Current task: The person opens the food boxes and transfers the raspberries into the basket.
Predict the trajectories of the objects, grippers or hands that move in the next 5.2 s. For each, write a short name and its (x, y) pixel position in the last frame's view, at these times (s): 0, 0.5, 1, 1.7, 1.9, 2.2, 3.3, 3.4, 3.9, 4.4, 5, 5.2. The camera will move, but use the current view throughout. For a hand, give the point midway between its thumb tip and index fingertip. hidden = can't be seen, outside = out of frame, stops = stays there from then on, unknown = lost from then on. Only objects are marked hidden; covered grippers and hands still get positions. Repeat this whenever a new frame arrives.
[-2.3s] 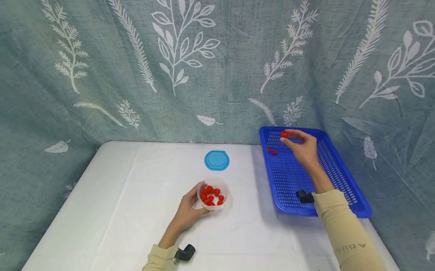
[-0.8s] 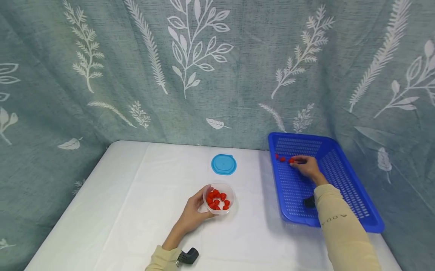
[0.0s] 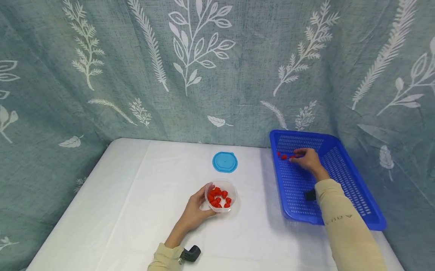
right hand: (295, 156) (288, 134) (251, 153) (228, 191) (228, 192) (228, 194) (227, 198) (227, 198) (227, 198) (226, 196) stops

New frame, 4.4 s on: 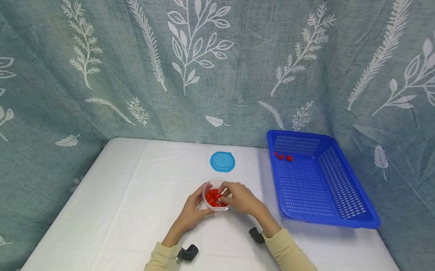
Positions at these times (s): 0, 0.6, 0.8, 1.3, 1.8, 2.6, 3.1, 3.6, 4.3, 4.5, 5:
red raspberry: hidden (222, 196) (223, 195) (226, 195) (235, 200) (302, 151) (313, 139) (304, 142) (301, 156) (300, 157) (297, 158)
right hand: (224, 195) (226, 196) (227, 194) (230, 194) (238, 199) (304, 151) (314, 138) (306, 142) (302, 155) (301, 156) (298, 158)

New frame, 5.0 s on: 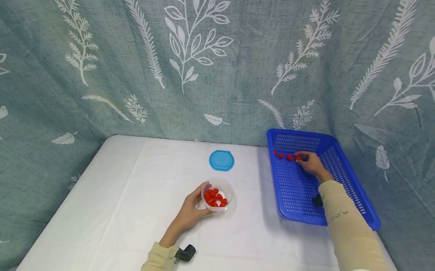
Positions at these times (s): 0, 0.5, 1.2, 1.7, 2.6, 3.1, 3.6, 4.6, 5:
right hand: (298, 157) (298, 155) (296, 138) (265, 167) (227, 194) (224, 193) (224, 195) stops

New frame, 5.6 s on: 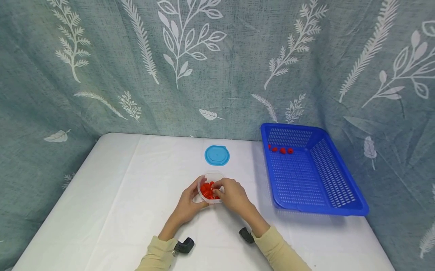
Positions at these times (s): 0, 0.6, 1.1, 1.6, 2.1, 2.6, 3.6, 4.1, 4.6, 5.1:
red raspberry: (215, 188) (222, 185) (248, 164) (284, 135) (298, 133) (297, 146) (296, 156) stops
right hand: (218, 188) (226, 183) (251, 164) (286, 135) (299, 132) (298, 145) (296, 153) (299, 126) (273, 139) (231, 180)

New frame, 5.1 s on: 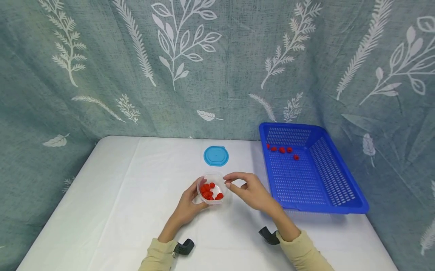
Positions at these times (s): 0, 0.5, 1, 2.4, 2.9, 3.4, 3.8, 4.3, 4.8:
red raspberry: hidden hidden hidden (212, 189) (214, 190) (217, 189) (222, 188) (246, 166) (284, 129)
right hand: (229, 181) (218, 186) (216, 188) (217, 188) (218, 189) (221, 188) (225, 188) (249, 166) (285, 130)

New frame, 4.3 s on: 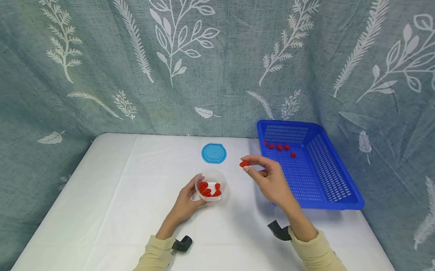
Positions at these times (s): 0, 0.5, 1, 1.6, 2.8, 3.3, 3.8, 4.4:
red raspberry: (244, 163) (282, 126) (298, 127) (288, 151) (282, 157) stops
right hand: (247, 163) (283, 127) (299, 127) (289, 150) (278, 134) (261, 136) (232, 166) (219, 183)

